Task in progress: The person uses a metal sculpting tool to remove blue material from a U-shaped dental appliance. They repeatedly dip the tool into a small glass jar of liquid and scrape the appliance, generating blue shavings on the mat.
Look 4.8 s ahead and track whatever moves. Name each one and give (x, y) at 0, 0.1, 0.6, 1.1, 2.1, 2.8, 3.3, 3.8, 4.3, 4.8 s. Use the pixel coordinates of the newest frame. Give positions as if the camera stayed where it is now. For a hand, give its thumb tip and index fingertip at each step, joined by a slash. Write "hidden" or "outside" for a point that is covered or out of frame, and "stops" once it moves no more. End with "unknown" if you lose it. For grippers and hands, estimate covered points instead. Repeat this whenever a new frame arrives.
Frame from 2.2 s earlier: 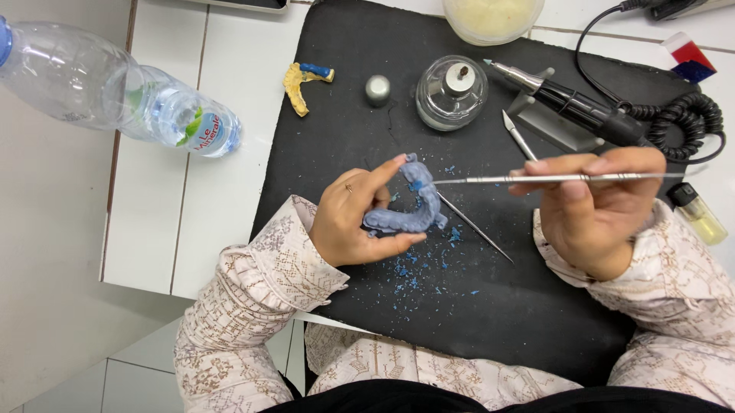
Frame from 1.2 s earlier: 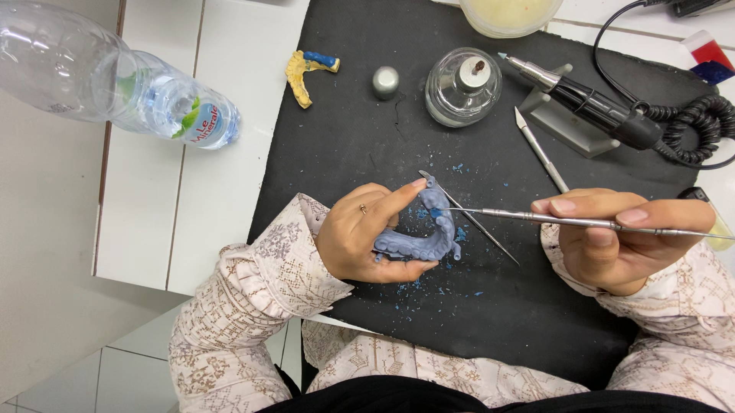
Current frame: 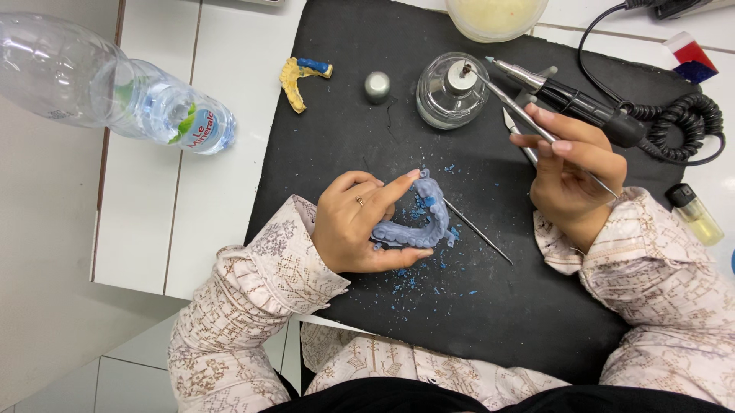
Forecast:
blue-grey U-shaped dental model: (433, 233) (434, 233) (435, 236) (435, 237) hidden (435, 237) (436, 236) (436, 236) (434, 235) (395, 183)
double-ended metal sculpting tool: (542, 131) (544, 131) (535, 121) (532, 117) hidden (533, 114) (548, 90) (558, 88) (570, 87) (534, 142)
right hand: (542, 142)/(568, 137) (540, 138)/(562, 133) (532, 128)/(551, 120) (527, 121)/(545, 114) unknown

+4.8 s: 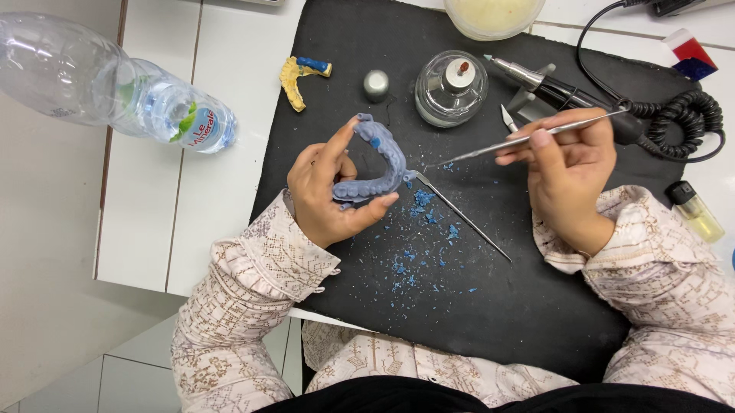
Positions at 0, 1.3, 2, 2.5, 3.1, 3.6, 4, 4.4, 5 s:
blue-grey U-shaped dental model: (392, 178) (401, 186) (432, 237) (438, 243) (435, 231) (435, 229) (433, 233) stops
double-ended metal sculpting tool: (531, 138) (505, 135) (591, 161) (584, 225) (585, 111) (563, 107) (573, 115) (572, 246) (570, 242)
left hand: (397, 197)/(355, 120) (405, 202)/(367, 128) (422, 256)/(411, 171) (428, 268)/(422, 180) (427, 253)/(419, 172) (425, 251)/(415, 172) (425, 252)/(415, 174) stops
right hand: (543, 128)/(555, 120) (500, 133)/(504, 126) (620, 154)/(630, 144) (616, 225)/(639, 211) (584, 118)/(609, 107) (566, 114)/(588, 103) (574, 125)/(596, 113) (601, 262)/(625, 243) (573, 244)/(608, 234)

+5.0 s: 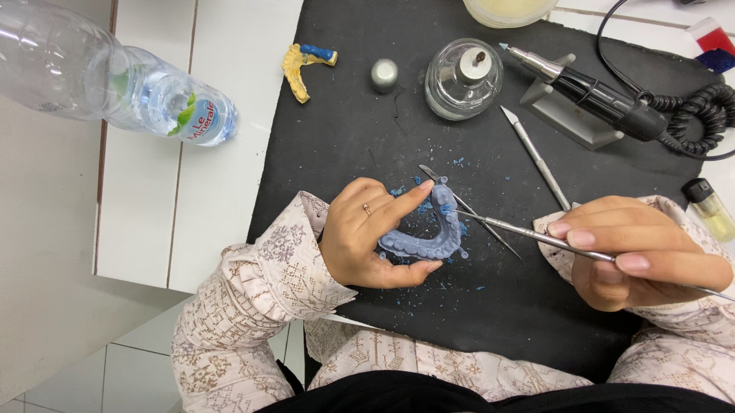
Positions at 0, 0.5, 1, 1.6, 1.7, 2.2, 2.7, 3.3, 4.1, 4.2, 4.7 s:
blue-grey U-shaped dental model: (446, 245) (446, 246) (445, 246) (444, 242) (442, 235) (440, 228) (441, 228) (440, 227) (407, 190) stops
double-ended metal sculpting tool: (594, 255) (594, 254) (594, 254) (607, 230) (618, 190) (546, 136) (549, 139) (549, 137) (537, 151) (534, 148) (529, 137)
left hand: (433, 261)/(425, 186) (433, 262)/(425, 187) (433, 263)/(425, 187) (432, 258)/(424, 182) (431, 251)/(423, 177) (430, 244)/(420, 171) (430, 244)/(419, 171) (431, 243)/(418, 170) (406, 205)/(375, 133) stops
right hand: (597, 257)/(639, 248) (592, 256)/(638, 247) (591, 254)/(637, 246) (630, 242)/(656, 229) (631, 213)/(654, 203) (546, 144)/(553, 151) (551, 147)/(559, 153) (545, 149)/(557, 152) (544, 146)/(554, 133) (535, 142)/(541, 128) (527, 135)/(529, 119)

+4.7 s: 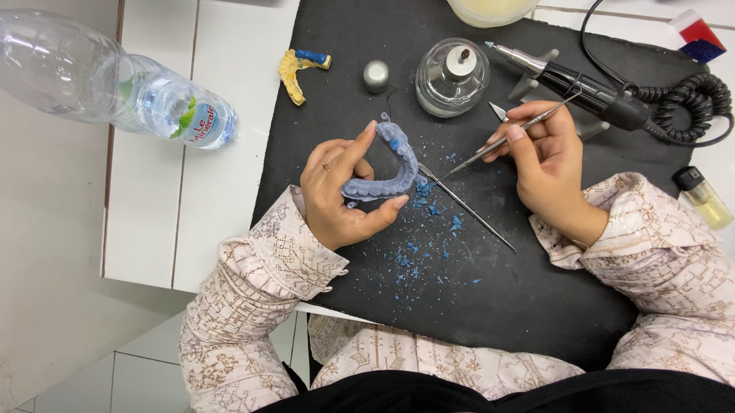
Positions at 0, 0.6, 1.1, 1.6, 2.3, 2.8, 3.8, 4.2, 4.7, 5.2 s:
blue-grey U-shaped dental model: (404, 181) (406, 185) (422, 207) (434, 231) (436, 231) (436, 232) (428, 220) (421, 211) stops
double-ended metal sculpting tool: (516, 131) (508, 132) (591, 168) (584, 222) (584, 225) (584, 226) (554, 83) (554, 100) (547, 94) (530, 83)
left hand: (404, 198)/(372, 126) (406, 198)/(375, 128) (416, 223)/(398, 150) (426, 247)/(417, 174) (427, 248)/(418, 172) (427, 248)/(418, 173) (423, 233)/(412, 162) (418, 226)/(401, 156) stops
right hand: (514, 129)/(515, 114) (513, 125)/(511, 113) (628, 161)/(639, 148) (609, 231)/(633, 213) (610, 240)/(634, 219) (609, 239)/(631, 220) (572, 97)/(592, 87) (563, 106)/(583, 98) (555, 101)/(574, 92) (541, 93)/(557, 84)

